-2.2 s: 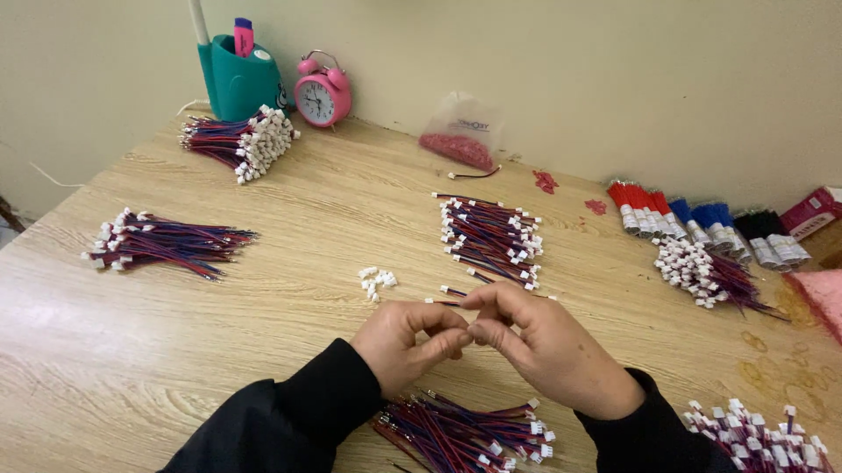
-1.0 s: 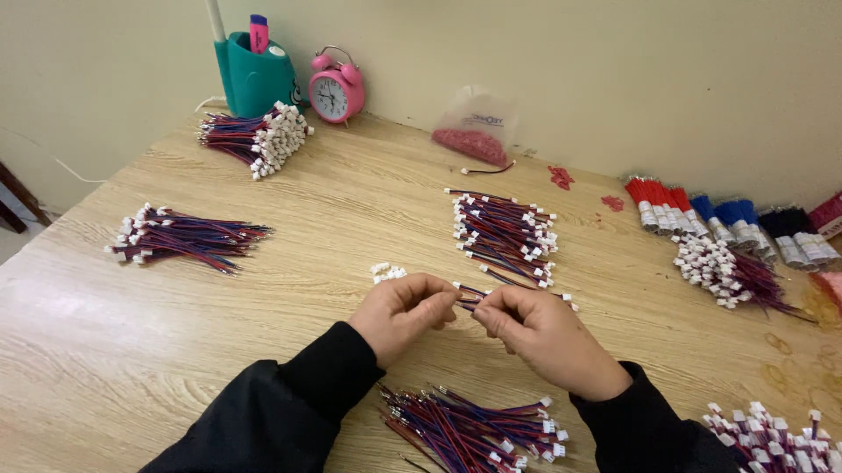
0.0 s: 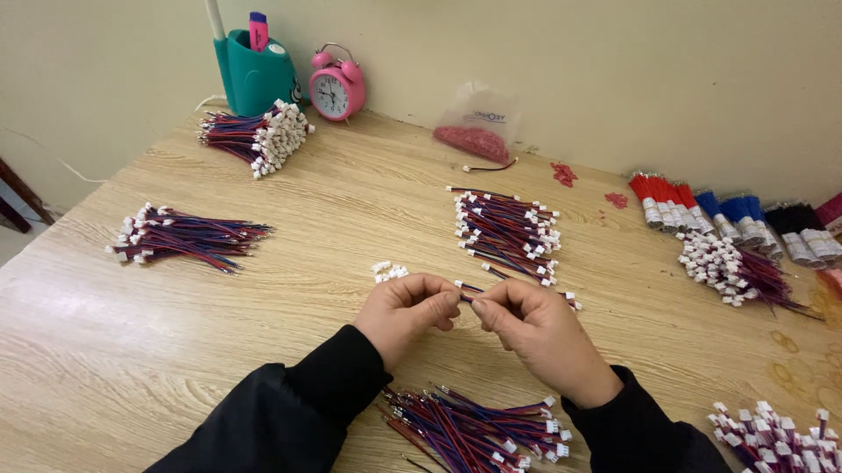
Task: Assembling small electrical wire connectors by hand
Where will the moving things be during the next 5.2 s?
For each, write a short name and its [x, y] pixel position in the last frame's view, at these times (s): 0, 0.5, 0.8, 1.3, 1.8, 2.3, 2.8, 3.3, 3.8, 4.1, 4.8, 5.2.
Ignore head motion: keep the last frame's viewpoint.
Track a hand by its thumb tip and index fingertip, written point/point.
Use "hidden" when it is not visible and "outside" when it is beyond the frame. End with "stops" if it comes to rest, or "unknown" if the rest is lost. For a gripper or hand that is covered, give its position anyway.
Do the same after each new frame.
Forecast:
red, blue and black wire harness: [467, 300] [465, 297] [467, 297] [467, 305] [470, 321] [470, 322] [467, 323] [466, 324] stops
left hand: [456, 297]/[455, 301] [453, 294]/[455, 295] [456, 296]/[455, 297] [458, 304]/[461, 306] [384, 291]/[389, 279] [391, 292]/[397, 282] [399, 287]/[398, 285] [442, 304]/[450, 300] [445, 309]/[458, 306] [445, 309]/[456, 308] [447, 311]/[458, 307] [450, 315]/[459, 313]
right hand: [475, 304]/[482, 322] [474, 302]/[475, 312] [476, 298]/[478, 311] [471, 309]/[466, 315] [475, 315]/[476, 325] [472, 317]/[473, 325] [471, 318]/[472, 327] [472, 317]/[471, 325] [472, 319]/[470, 328] [472, 320]/[471, 330] [473, 322]/[475, 335] [474, 324]/[477, 339]

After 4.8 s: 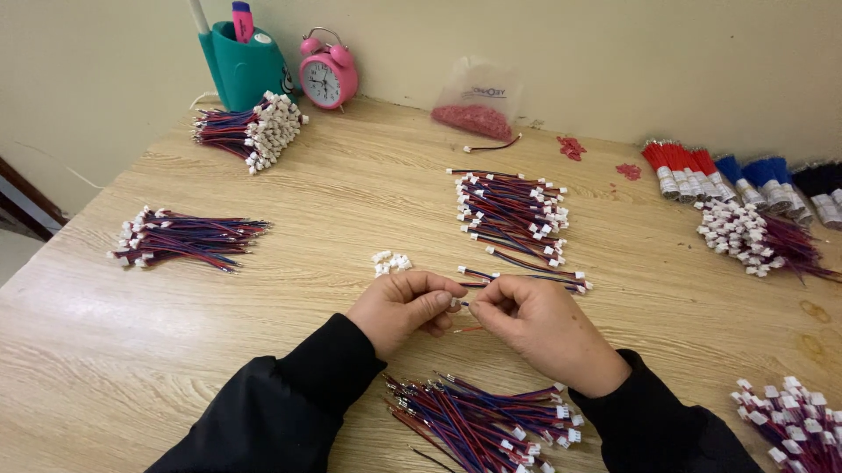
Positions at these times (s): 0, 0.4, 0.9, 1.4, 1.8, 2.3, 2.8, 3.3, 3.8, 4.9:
red, blue and black wire harness: [470, 313] [470, 316] [471, 315] [467, 315] [465, 310] [463, 287] stops
small white connector housing: [455, 302] [457, 305] [456, 305] [460, 306] [460, 302] [445, 286] stops
left hand: [450, 297]/[462, 293] [453, 301]/[463, 299] [450, 299]/[464, 299] [456, 301]/[465, 301] [455, 297]/[466, 296] [440, 281]/[447, 278] [445, 285]/[451, 283] stops
right hand: [476, 307]/[479, 321] [477, 309]/[481, 325] [475, 310]/[484, 326] [475, 310]/[478, 326] [470, 305]/[470, 318] [466, 314]/[459, 316] [479, 300]/[482, 310] stops

